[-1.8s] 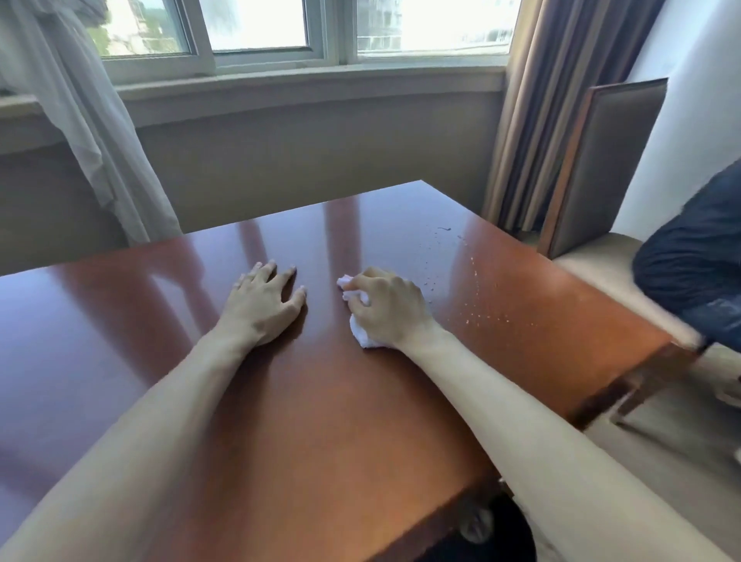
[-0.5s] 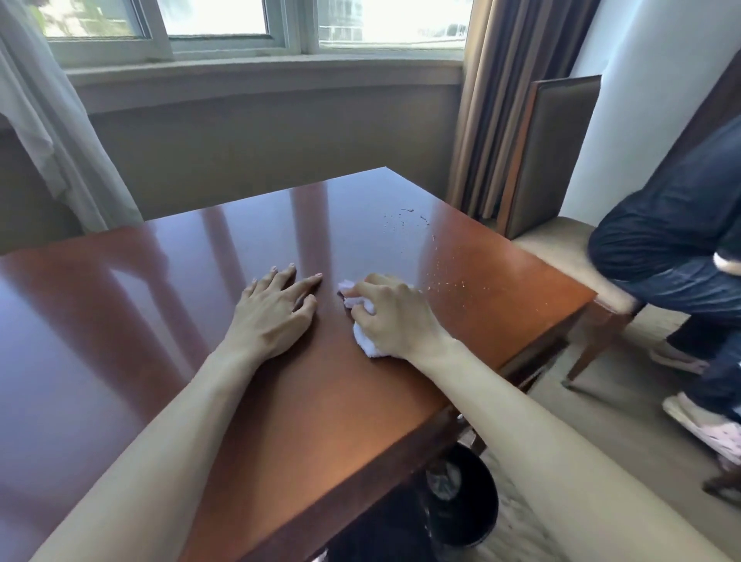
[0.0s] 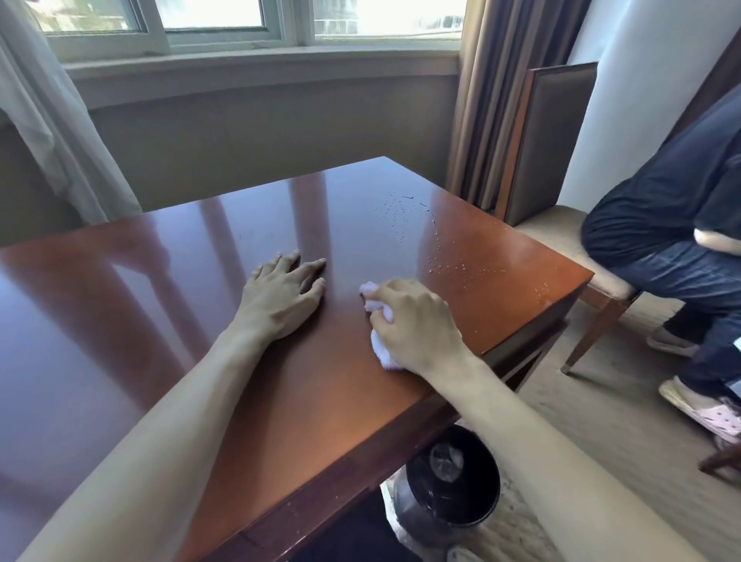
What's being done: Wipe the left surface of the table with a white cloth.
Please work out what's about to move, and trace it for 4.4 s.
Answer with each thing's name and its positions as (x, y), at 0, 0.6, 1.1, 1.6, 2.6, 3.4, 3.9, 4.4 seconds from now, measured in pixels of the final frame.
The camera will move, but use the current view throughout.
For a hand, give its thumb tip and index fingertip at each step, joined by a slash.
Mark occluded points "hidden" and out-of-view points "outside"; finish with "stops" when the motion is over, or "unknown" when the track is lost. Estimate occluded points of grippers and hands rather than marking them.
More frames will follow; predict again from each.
white cloth: (380, 334) (408, 322) (392, 328) (429, 329) (346, 204) (361, 266) (329, 185) (353, 275)
left hand: (320, 280)/(321, 260) (319, 281)/(321, 260) (320, 282)/(321, 261) (320, 281)/(322, 260) (302, 245)/(294, 225) (302, 248)/(293, 228) (301, 242)/(294, 218) (303, 249)/(295, 231)
right hand: (379, 313)/(363, 296) (411, 301)/(394, 288) (394, 309)/(376, 293) (418, 313)/(402, 305) (343, 186)/(339, 194) (359, 252)/(347, 239) (330, 168)/(326, 171) (350, 255)/(338, 245)

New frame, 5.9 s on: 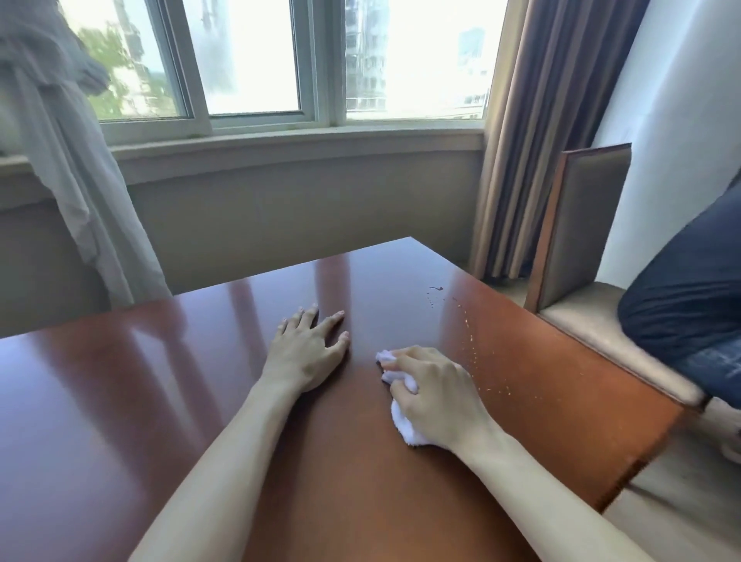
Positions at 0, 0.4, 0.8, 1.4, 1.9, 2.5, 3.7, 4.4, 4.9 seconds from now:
white cloth: (399, 406) (385, 312) (374, 261) (401, 420) (382, 272) (395, 364) (407, 253) (409, 280) (354, 277)
left hand: (344, 334)/(340, 311) (344, 330)/(341, 306) (342, 328)/(340, 301) (342, 332)/(339, 309) (343, 327)/(341, 301) (343, 330)/(341, 306) (363, 304)/(360, 283) (358, 307)/(359, 287) (355, 302)/(359, 283)
right hand: (400, 383)/(382, 361) (382, 290)/(373, 286) (373, 249)/(368, 249) (399, 393)/(379, 377) (383, 262)/(376, 262) (394, 344)/(378, 331) (408, 244)/(405, 246) (403, 265)/(397, 265) (339, 263)/(333, 266)

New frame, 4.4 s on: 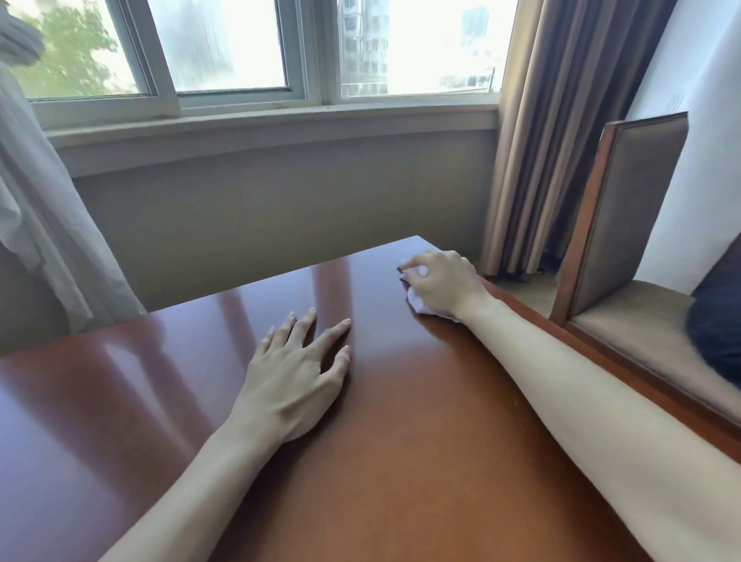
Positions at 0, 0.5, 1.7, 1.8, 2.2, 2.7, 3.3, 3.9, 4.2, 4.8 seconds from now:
white cloth: (417, 297) (343, 295) (313, 297) (339, 292) (411, 277) (444, 278) (445, 362) (433, 408) (468, 298) (494, 313)
right hand: (409, 278)/(401, 277) (322, 277)/(316, 281) (302, 283)/(287, 284) (322, 278)/(309, 281) (413, 259)/(407, 257) (433, 264)/(421, 259) (445, 346)/(405, 341) (424, 387)/(382, 381) (462, 276)/(447, 275) (488, 295)/(468, 288)

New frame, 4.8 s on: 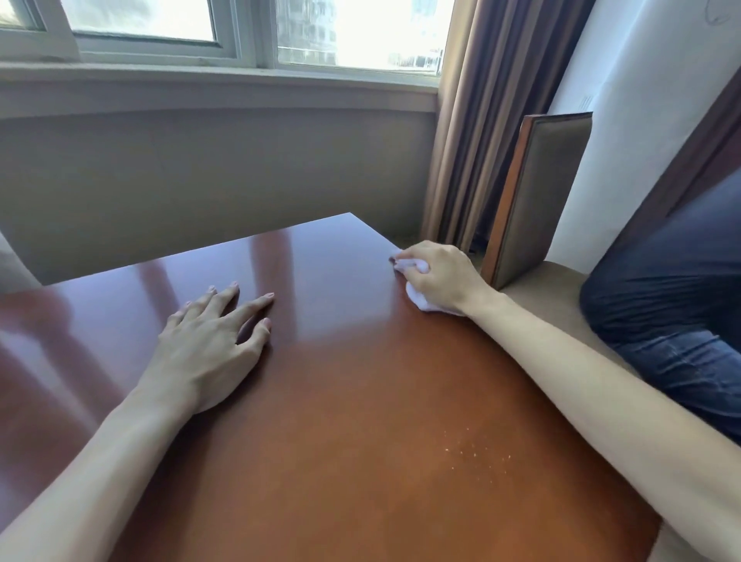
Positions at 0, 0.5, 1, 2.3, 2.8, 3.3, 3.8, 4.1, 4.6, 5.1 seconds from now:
white cloth: (415, 289) (427, 382) (352, 476) (385, 411) (385, 347) (498, 364) (527, 363) (573, 536) (586, 523) outside
left hand: (264, 321)/(270, 292) (265, 322)/(270, 293) (274, 336)/(267, 308) (331, 434)/(331, 369) (329, 428)/(331, 369) (423, 464)/(405, 395) (446, 474)/(421, 397) stops
right hand: (409, 271)/(392, 265) (426, 362)/(385, 354) (344, 451)/(306, 428) (381, 395)/(343, 370) (380, 329)/(362, 321) (502, 353)/(481, 330) (540, 343)/(527, 332) (576, 515)/(525, 470) (598, 504)/(546, 464) (543, 549)/(492, 484)

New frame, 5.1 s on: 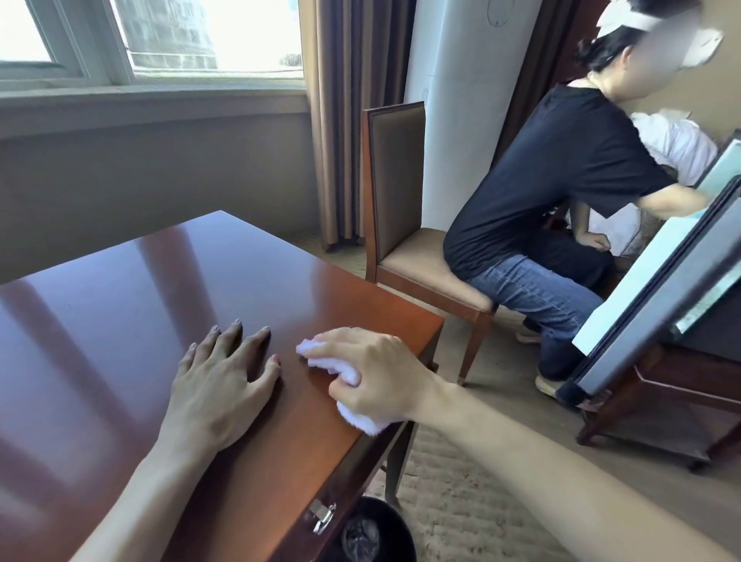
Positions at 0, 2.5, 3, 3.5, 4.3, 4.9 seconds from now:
white cloth: (345, 387) (193, 235) (235, 381) (188, 486) (128, 295) outside
left hand: (273, 359)/(265, 327) (175, 311)/(168, 281) (153, 333)/(137, 331) (46, 509)/(56, 476) outside outside
right hand: (337, 380)/(306, 354) (196, 225)/(192, 225) (226, 366)/(200, 350) (175, 476)/(144, 454) (124, 284)/(111, 284) outside

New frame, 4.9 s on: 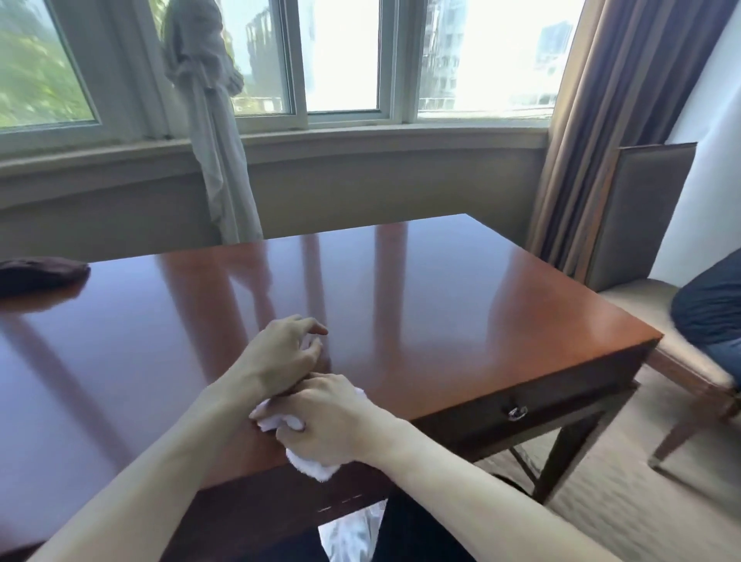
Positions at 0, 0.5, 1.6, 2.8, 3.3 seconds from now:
white cloth: (294, 442) (316, 305) (186, 396) (106, 423) (107, 286)
left hand: (318, 341)/(327, 335) (211, 360)/(208, 331) (87, 396)/(88, 349) (75, 455)/(94, 418) (92, 287)/(99, 282)
right hand: (287, 422)/(259, 424) (314, 288)/(302, 283) (188, 363)/(198, 358) (130, 439)/(113, 410) (122, 286)/(118, 275)

